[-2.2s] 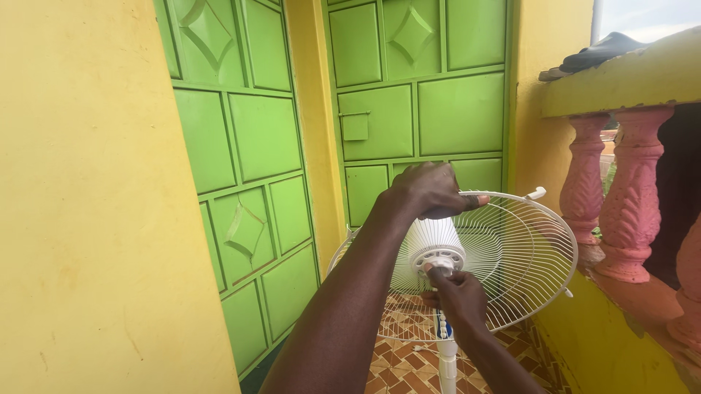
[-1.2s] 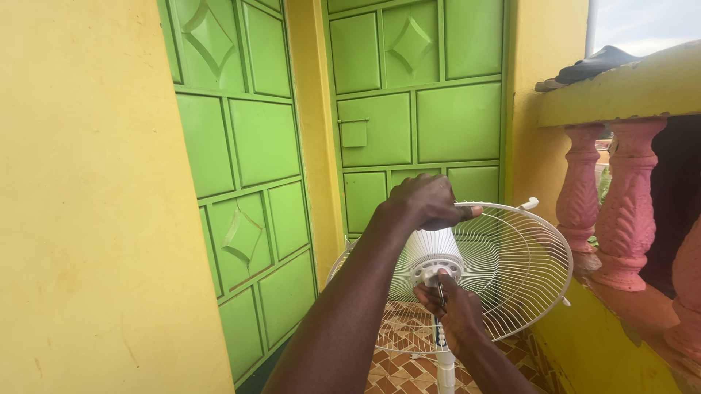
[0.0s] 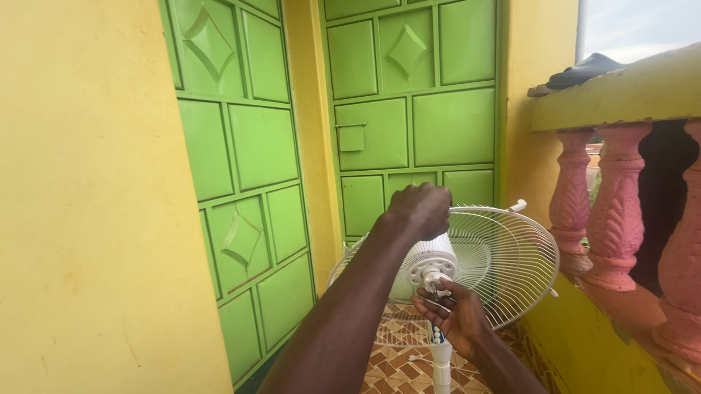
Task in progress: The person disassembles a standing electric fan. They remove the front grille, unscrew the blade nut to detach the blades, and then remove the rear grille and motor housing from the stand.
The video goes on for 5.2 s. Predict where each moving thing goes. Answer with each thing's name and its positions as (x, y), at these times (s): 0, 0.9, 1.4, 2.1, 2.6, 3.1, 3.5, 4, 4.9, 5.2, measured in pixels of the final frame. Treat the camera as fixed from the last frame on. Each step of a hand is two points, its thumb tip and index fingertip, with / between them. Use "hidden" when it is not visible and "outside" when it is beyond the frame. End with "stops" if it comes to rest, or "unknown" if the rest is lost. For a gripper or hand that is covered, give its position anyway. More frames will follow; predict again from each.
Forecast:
white wire rear fan grille: (440, 274) (440, 275) (441, 277) (444, 298) (454, 316) (463, 331) (470, 362) outside outside outside
white plastic lock nut: (435, 281) (436, 284) (437, 294) (448, 317) (487, 328) (554, 342) (611, 352) outside outside outside
left hand: (434, 218)/(433, 224) (415, 221)/(419, 230) (414, 225)/(416, 233) (410, 235)/(413, 236) (402, 258)/(409, 249) (372, 280)/(379, 292) (365, 326)/(371, 348) outside outside outside
right hand: (442, 282)/(431, 282) (436, 291)/(429, 286) (439, 301)/(432, 286) (449, 308)/(434, 313) (490, 339)/(482, 325) (555, 322)/(538, 333) (611, 336)/(611, 335) (601, 389)/outside outside outside

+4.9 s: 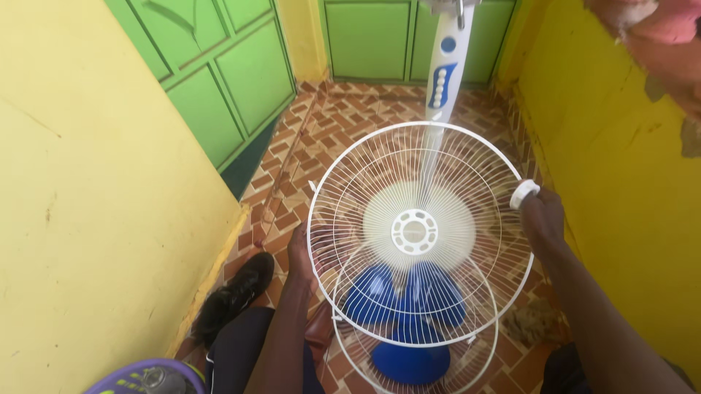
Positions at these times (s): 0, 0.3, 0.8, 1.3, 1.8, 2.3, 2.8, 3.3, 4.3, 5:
white wire rear fan grille: (416, 232) (414, 242) (420, 256) (414, 265) (410, 277) (408, 277) (403, 283) stops
white plastic lock nut: (524, 194) (512, 204) (509, 226) (491, 238) (477, 254) (476, 250) (442, 241) (423, 255) (412, 275) hidden
left hand: (303, 222)/(333, 224) (307, 232)/(333, 238) (321, 247)/(340, 249) (320, 253)/(329, 265) (339, 266)/(337, 278) (344, 264)/(328, 275) (374, 251)/(368, 247) (413, 262)/(411, 258) (407, 278)/(395, 272) (384, 174)/(377, 172)
right hand: (526, 193)/(515, 200) (514, 203)/(506, 209) (512, 224)/(505, 225) (487, 238)/(484, 238) (474, 253)/(473, 252) (481, 259)/(484, 256) (444, 240)/(444, 236) (429, 254)/(428, 249) (431, 271)/(425, 256) (445, 202)/(449, 206)

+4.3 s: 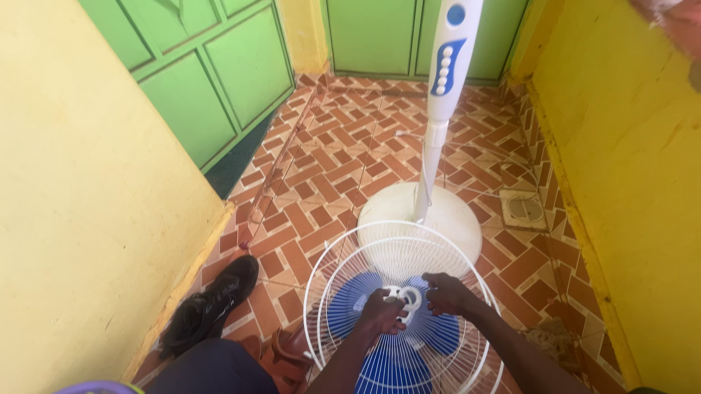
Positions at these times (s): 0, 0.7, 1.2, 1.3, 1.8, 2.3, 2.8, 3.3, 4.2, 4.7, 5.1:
left hand: (402, 301)/(390, 293) (375, 184)/(368, 181) (389, 30)/(390, 41) outside outside outside outside outside outside stops
right hand: (430, 294)/(424, 276) (445, 217)/(450, 222) (474, 97)/(458, 124) (476, 58)/(454, 97) outside outside outside outside outside outside/(439, 1) outside/(436, 1)

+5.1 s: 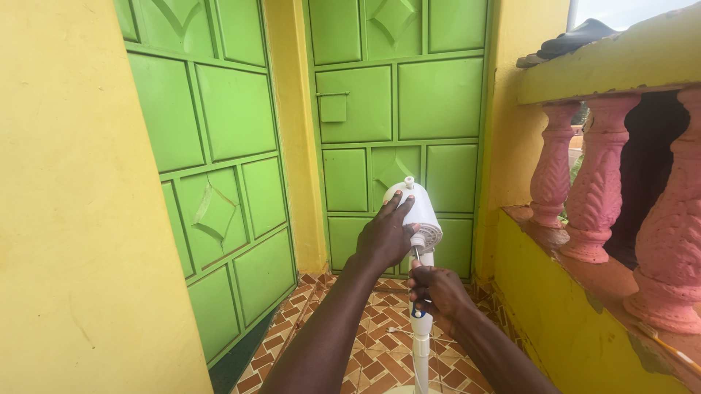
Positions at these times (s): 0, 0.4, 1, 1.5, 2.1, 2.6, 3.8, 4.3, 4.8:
left hand: (415, 226)/(410, 197) (416, 227)/(410, 197) (423, 251)/(412, 197) (421, 252)/(412, 198) (420, 253)/(411, 199) (403, 256)/(375, 229) (386, 328)/(397, 334) (416, 335)/(416, 332) (418, 325)/(408, 311)
right hand: (414, 265)/(412, 276) (420, 263)/(410, 275) (415, 269)/(410, 271) (424, 266)/(410, 270) (424, 271)/(412, 280) (425, 273)/(414, 287) (435, 328)/(429, 329) (437, 342)/(436, 334) (418, 345)/(413, 327)

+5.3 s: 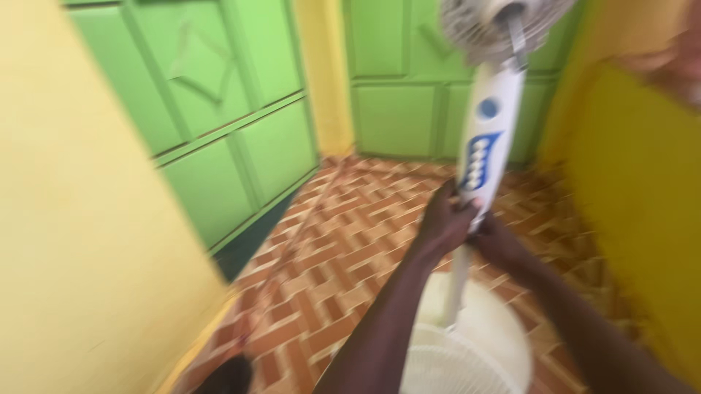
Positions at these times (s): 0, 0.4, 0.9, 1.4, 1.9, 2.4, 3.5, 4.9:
left hand: (487, 198)/(473, 178) (493, 197)/(475, 187) (487, 195)/(467, 192) (496, 201)/(479, 194) (499, 202)/(474, 192) (508, 208)/(478, 191) (501, 211)/(483, 196) (502, 213)/(480, 198)
right hand: (465, 237)/(464, 216) (467, 233)/(467, 215) (452, 226)/(472, 211) (461, 222)/(457, 222) (459, 216)/(467, 223) (456, 224)/(467, 212) stops

